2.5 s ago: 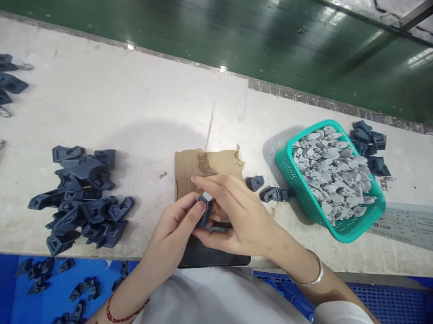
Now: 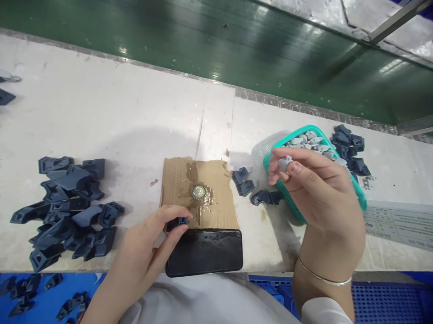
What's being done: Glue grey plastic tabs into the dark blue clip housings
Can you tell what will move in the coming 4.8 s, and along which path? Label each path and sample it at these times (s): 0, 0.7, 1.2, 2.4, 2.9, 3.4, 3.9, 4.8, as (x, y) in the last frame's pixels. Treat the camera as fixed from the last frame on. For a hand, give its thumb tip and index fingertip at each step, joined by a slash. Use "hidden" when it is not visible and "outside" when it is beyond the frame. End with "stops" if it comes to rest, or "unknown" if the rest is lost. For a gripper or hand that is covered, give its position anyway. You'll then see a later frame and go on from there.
dark blue clip housing: (177, 223) (180, 214) (180, 213) (189, 212) (190, 215) (199, 228) (236, 176) (252, 178)
grey plastic tab: (284, 164) (196, 192) hidden (197, 204) (197, 207) (202, 211) (242, 164) hidden
left hand: (180, 226)/(189, 217) (186, 220)/(184, 204) (184, 215)/(190, 207) (190, 215)/(194, 208) (195, 218)/(198, 213) (203, 219)/(214, 222) (147, 208)/(149, 192) (117, 213)/(112, 192)
right hand: (283, 162)/(273, 155) (195, 190)/(203, 201) (194, 190)/(203, 202) (195, 196)/(207, 213) (199, 202)/(193, 206) (192, 227)/(189, 204) (226, 185)/(235, 159) (286, 166)/(277, 161)

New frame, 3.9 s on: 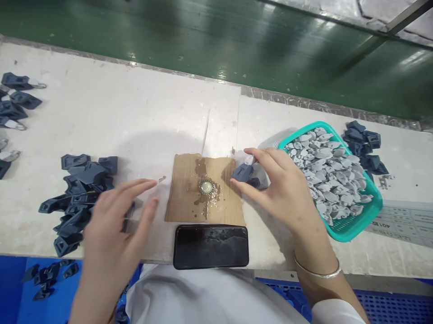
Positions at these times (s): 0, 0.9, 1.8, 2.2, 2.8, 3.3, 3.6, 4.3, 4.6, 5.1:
dark blue clip housing: (242, 173) (258, 175) stops
dark blue clip housing: (126, 204) (130, 199) (182, 204) (188, 211) (180, 206) (170, 203) (180, 204) (191, 211) (189, 205) (192, 206)
grey plastic tab: hidden hidden (308, 161) (255, 179) (225, 189) (208, 187) (209, 187) (211, 188) (217, 188) (216, 202)
left hand: (157, 201)/(159, 186) (130, 204)/(125, 185) (188, 205)/(184, 197) (200, 213)/(192, 202) (187, 205)/(189, 197) (179, 199)/(181, 197) (187, 205)/(187, 196) (194, 211)/(199, 205) (193, 204)/(189, 196) (193, 202)/(192, 202)
right hand: (232, 181)/(241, 156) (294, 164)/(285, 159) (302, 154)/(298, 155) (256, 172)/(258, 177) (219, 181)/(232, 191) (208, 183)/(216, 194) (200, 187)/(211, 199) (205, 181)/(217, 193) (213, 174)/(227, 189) (213, 189)/(224, 201)

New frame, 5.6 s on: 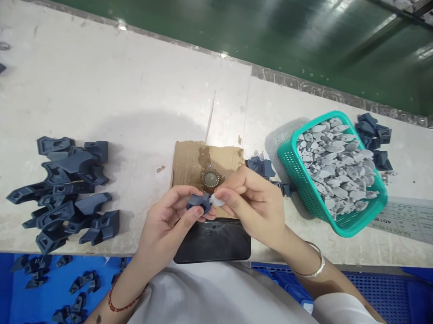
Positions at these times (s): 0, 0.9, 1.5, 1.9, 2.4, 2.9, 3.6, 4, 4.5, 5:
dark blue clip housing: (254, 165) (254, 165) (254, 165) hidden hidden hidden (225, 120) (220, 115) stops
dark blue clip housing: (267, 168) (267, 168) (267, 168) hidden hidden hidden (237, 115) stops
dark blue clip housing: (199, 203) (199, 207) (213, 209) (259, 168) (257, 166) (247, 165) (214, 99) stops
dark blue clip housing: (265, 181) (265, 181) (265, 181) (265, 181) (265, 181) (249, 156) (232, 129) (224, 131) stops
long dark blue clip housing: (282, 188) (282, 188) (282, 188) (282, 188) (282, 188) (266, 160) (248, 128) (243, 129) (249, 129) (245, 128)
grey plastic tab: (217, 200) (210, 202) (236, 169) (248, 154) (242, 151) (237, 149) (222, 94) stops
left hand: (204, 200)/(204, 198) (200, 206)/(203, 203) (220, 207)/(221, 210) (191, 215)/(200, 217) (175, 213)/(186, 214) (179, 215)/(192, 215) (183, 218)/(196, 219) (194, 218)/(208, 220) (120, 201)/(125, 193) (103, 188)/(99, 179)
right hand: (215, 191)/(223, 205) (206, 197)/(220, 214) (203, 211)/(196, 185) (239, 170)/(246, 151) (258, 190)/(266, 151) (234, 175)/(243, 143) (238, 145)/(256, 106) (238, 145)/(251, 104) (246, 135)/(240, 121) (237, 143)/(235, 124)

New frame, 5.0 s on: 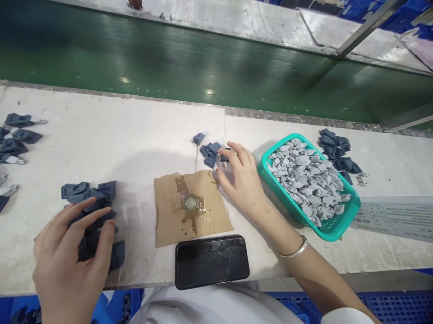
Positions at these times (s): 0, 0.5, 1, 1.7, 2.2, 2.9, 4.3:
dark blue clip housing: hidden hidden hidden (97, 206) (118, 217) (169, 223) (180, 221)
long dark blue clip housing: (225, 157) (224, 158) (224, 160) (260, 199) (267, 200) stops
grey plastic tab: hidden hidden hidden hidden hidden (248, 185) (199, 201)
left hand: (115, 220)/(112, 213) (122, 217)/(121, 209) (132, 222)/(135, 210) (108, 207)/(101, 194) (120, 213)/(125, 200) (185, 213)/(182, 212) (185, 221)/(183, 216)
right hand: (222, 168)/(217, 154) (217, 170)/(214, 148) (224, 165)/(217, 154) (263, 202)/(253, 204) (285, 174)/(276, 172) (249, 182)/(238, 178) (204, 202)/(196, 201)

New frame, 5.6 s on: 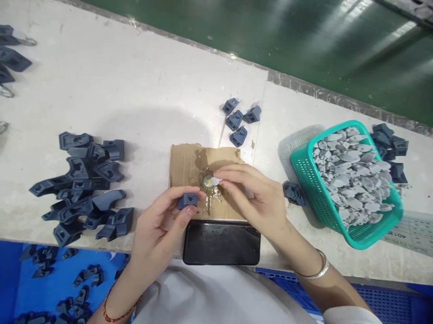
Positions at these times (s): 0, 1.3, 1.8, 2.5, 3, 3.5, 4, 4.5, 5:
dark blue clip housing: (189, 201) (199, 203) (201, 212) (227, 204) (254, 143) stops
dark blue clip housing: (108, 200) (108, 200) (108, 200) (108, 200) (109, 203) (134, 200) (195, 207) (201, 207) (197, 207)
grey plastic tab: (214, 182) (209, 199) (209, 200) (237, 187) (260, 130) (257, 132) stops
grey plastic tab: hidden hidden hidden hidden hidden hidden (337, 150) (249, 176) (215, 184)
left hand: (190, 204)/(199, 194) (194, 201)/(210, 203) (197, 199)/(216, 205) (179, 209)/(190, 201) (113, 205)/(116, 193) (132, 192)/(142, 190) (200, 204)/(205, 201) (204, 205)/(212, 205) (204, 210)/(209, 203)
right hand: (222, 182)/(211, 180) (215, 197)/(208, 198) (209, 218)/(202, 193) (216, 208)/(224, 180) (247, 150)/(266, 119) (315, 159)/(303, 157) (335, 149)/(327, 150) (248, 178)/(245, 174) (216, 188)/(207, 187)

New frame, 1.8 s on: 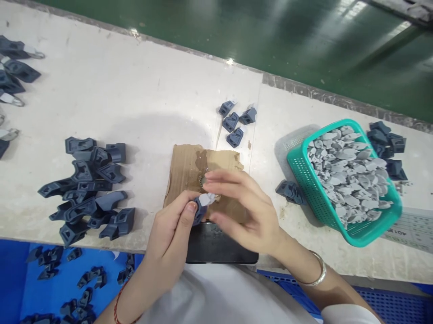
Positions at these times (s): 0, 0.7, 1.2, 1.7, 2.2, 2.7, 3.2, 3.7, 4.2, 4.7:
dark blue clip housing: (199, 211) (224, 203) (251, 144) stops
dark blue clip housing: (110, 200) (110, 200) (112, 204) (136, 199) (194, 207) (199, 206) (196, 206) (198, 208) stops
grey plastic tab: (207, 199) (233, 186) (256, 131) (253, 134) stops
grey plastic tab: hidden hidden hidden hidden (326, 150) (243, 176) (212, 184) (220, 187) (211, 200) (211, 200)
left hand: (195, 198)/(214, 204) (177, 208)/(189, 200) (116, 205)/(119, 194) (134, 191)/(143, 190) (198, 203)/(203, 200) (202, 204)/(210, 204) (202, 210)/(207, 202) (199, 211)/(210, 209) stops
right hand: (207, 216)/(199, 192) (214, 207)/(220, 179) (244, 151)/(262, 121) (311, 159)/(300, 157) (328, 148)/(321, 149) (243, 177)/(241, 173) (214, 188)/(205, 187) (221, 188)/(220, 183) (213, 199)/(212, 193) (213, 200)/(210, 198)

